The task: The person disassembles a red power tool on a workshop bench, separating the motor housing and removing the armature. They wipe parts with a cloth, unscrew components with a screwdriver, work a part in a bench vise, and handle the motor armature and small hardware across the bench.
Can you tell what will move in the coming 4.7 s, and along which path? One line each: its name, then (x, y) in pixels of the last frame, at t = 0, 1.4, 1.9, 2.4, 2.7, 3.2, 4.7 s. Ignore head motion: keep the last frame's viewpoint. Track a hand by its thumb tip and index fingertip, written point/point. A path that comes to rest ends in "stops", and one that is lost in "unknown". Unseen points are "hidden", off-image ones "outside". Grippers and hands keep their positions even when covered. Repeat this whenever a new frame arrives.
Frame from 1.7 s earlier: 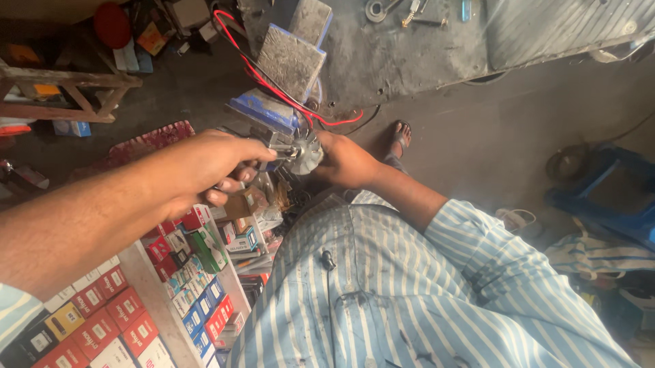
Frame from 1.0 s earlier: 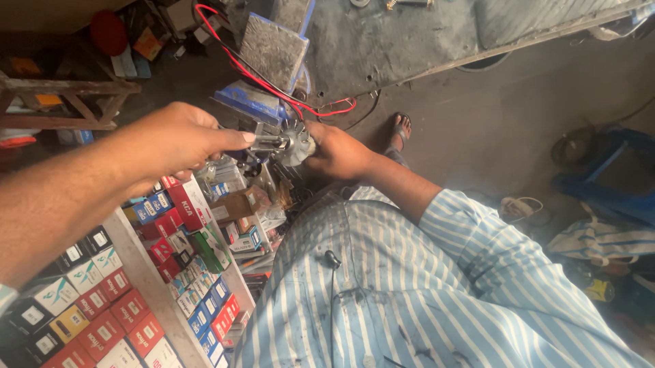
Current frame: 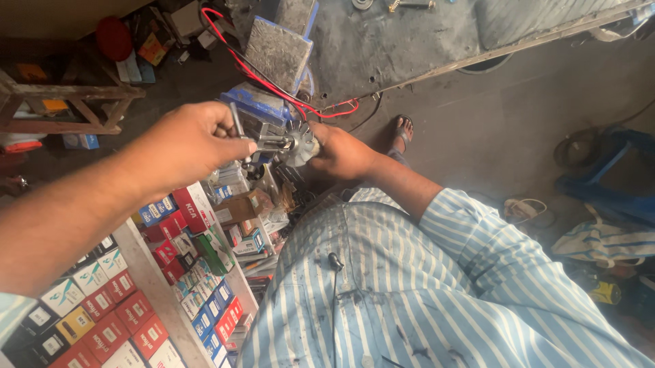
left hand: (254, 146)/(240, 139) (260, 158)/(240, 160) (246, 149)/(210, 153) (233, 159)/(228, 131) (254, 141)/(221, 158) (245, 152)/(242, 142) (230, 156)/(236, 144)
right hand: (309, 162)/(295, 137) (308, 164)/(296, 140) (307, 164)/(296, 140) (306, 163)/(296, 140) (307, 164)/(299, 141) (307, 165)/(299, 143) (295, 175)/(290, 143)

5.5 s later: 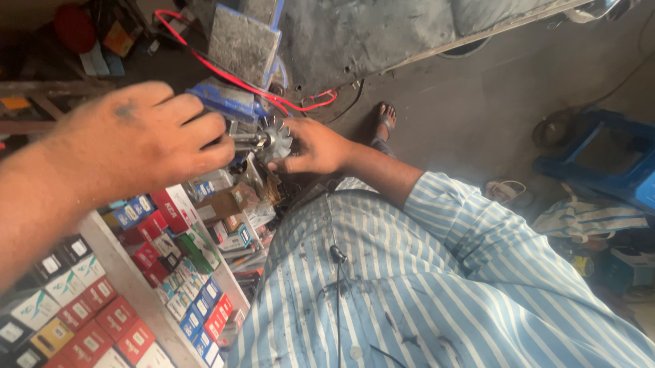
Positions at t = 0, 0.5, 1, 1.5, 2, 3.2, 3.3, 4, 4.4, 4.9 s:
motor armature with fan: (278, 141) (277, 140) (278, 142) (277, 140) (278, 140) (286, 141) (310, 149) (368, 164) (390, 148) (455, 90)
left hand: (204, 162)/(213, 138) (223, 143)/(193, 150) (202, 153)/(209, 144) (226, 150)/(186, 144) (204, 155)/(221, 139) (194, 132)/(191, 128) (208, 139)/(196, 134) (337, 187)/(316, 158) (374, 160)/(368, 142) (430, 100)/(434, 77)
right hand: (274, 170)/(267, 138) (277, 169)/(267, 139) (275, 169)/(268, 142) (276, 169)/(269, 143) (274, 168)/(268, 140) (284, 165)/(284, 147) (309, 167)/(300, 147) (350, 200)/(357, 149) (373, 182)/(378, 130) (439, 125)/(452, 76)

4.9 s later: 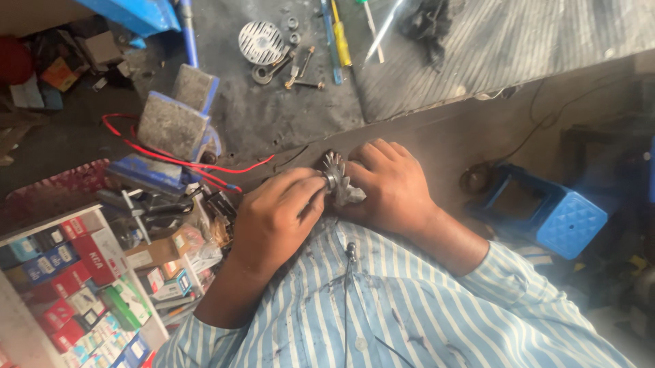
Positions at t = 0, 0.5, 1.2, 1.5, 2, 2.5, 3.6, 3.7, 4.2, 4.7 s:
motor armature with fan: (343, 184) (417, 152) (440, 107) (419, 110) (395, 127) (388, 129) (376, 90) stops
left hand: (321, 193)/(320, 178) (372, 151)/(374, 147) (367, 69)/(363, 60) (363, 101)/(364, 80) (374, 129)/(369, 120) (361, 122)/(363, 118) (347, 88)/(346, 88) (347, 89)/(345, 89) (349, 68)/(341, 62) (307, 141)/(308, 132)
right hand: (337, 207)/(343, 171) (386, 178)/(399, 144) (400, 140)/(423, 112) (389, 141)/(405, 111) (378, 144)/(396, 121) (375, 143)/(396, 124) (368, 121)/(377, 94) (367, 121)/(375, 93) (362, 123)/(372, 90) (364, 121)/(374, 87)

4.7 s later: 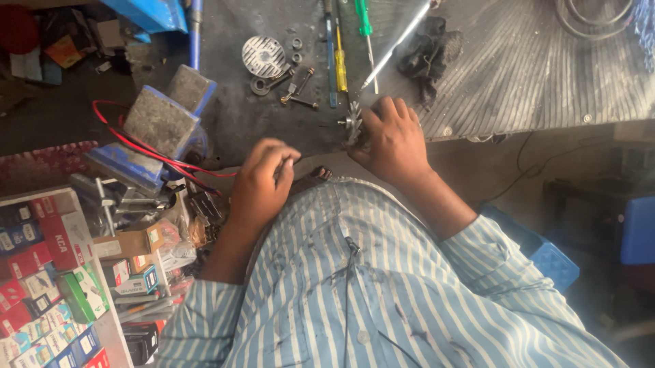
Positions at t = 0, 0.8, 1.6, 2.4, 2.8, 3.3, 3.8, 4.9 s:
motor armature with fan: (358, 124) (492, 37) (474, 64) stops
metal bearing puller: (128, 205) (128, 205) (118, 203) (166, 218) (184, 226) (213, 248) (220, 258) (244, 254)
steel vise handle: hidden hidden hidden outside (64, 233) outside (114, 280) (123, 227)
left hand: (289, 162)/(292, 153) (128, 206)/(142, 193) (104, 190)/(134, 192) outside/(33, 204) outside/(78, 212) outside/(82, 238) (43, 285)/(83, 275) (130, 201)/(165, 178)
right hand: (349, 150)/(363, 119) (424, 67)/(476, 15) (120, 205)/(113, 195) (173, 234)/(162, 217) (189, 245)/(186, 234) (207, 268)/(206, 252) (209, 278)/(208, 262) (232, 281)/(229, 269)

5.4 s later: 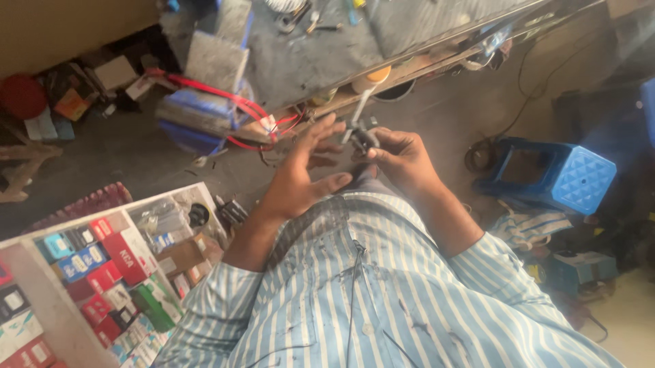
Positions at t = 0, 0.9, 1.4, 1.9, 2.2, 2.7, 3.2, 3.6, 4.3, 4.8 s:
metal bearing puller: (361, 131) (447, 47) (438, 18) outside (431, 7) (431, 14) (431, 21) stops
small ball bearing: hidden (471, 49) (465, 22) outside outside outside hidden hidden outside outside
left hand: (348, 171)/(336, 116) (490, 18)/(473, 6) outside outside outside outside outside outside outside outside
right hand: (367, 151)/(357, 136) (500, 43)/(494, 31) outside outside outside outside outside outside outside outside

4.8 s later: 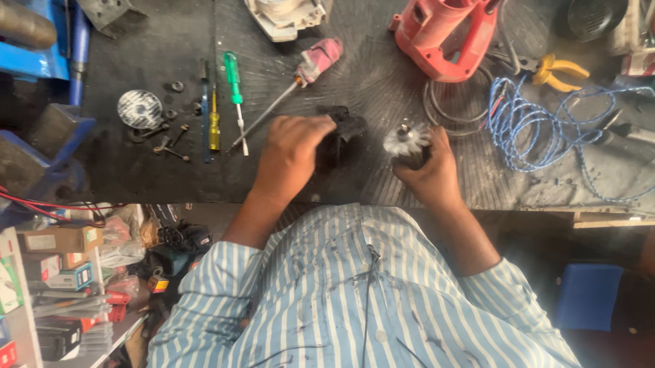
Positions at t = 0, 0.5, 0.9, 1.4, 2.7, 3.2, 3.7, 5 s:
motor armature with fan: (408, 146) (402, 150) (411, 143) (411, 143) (394, 139) (400, 137) (402, 137) (426, 125)
yellow-handled pliers: (548, 71) (548, 71) (553, 69) (648, 70) (334, 179) (341, 174) (341, 175) (339, 196)
left hand: (316, 132)/(325, 121) (348, 175)/(344, 154) (347, 159)/(349, 140) (339, 144)/(341, 135) (330, 204)/(338, 166) (340, 197)/(346, 157) (347, 196)/(349, 160) (340, 213)/(339, 180)
right hand: (395, 159)/(409, 133) (394, 166)/(404, 134) (533, 79)/(541, 73) (633, 79)/outside (376, 152)/(398, 118) (383, 148)/(405, 119) (384, 148)/(407, 119) (403, 134)/(427, 105)

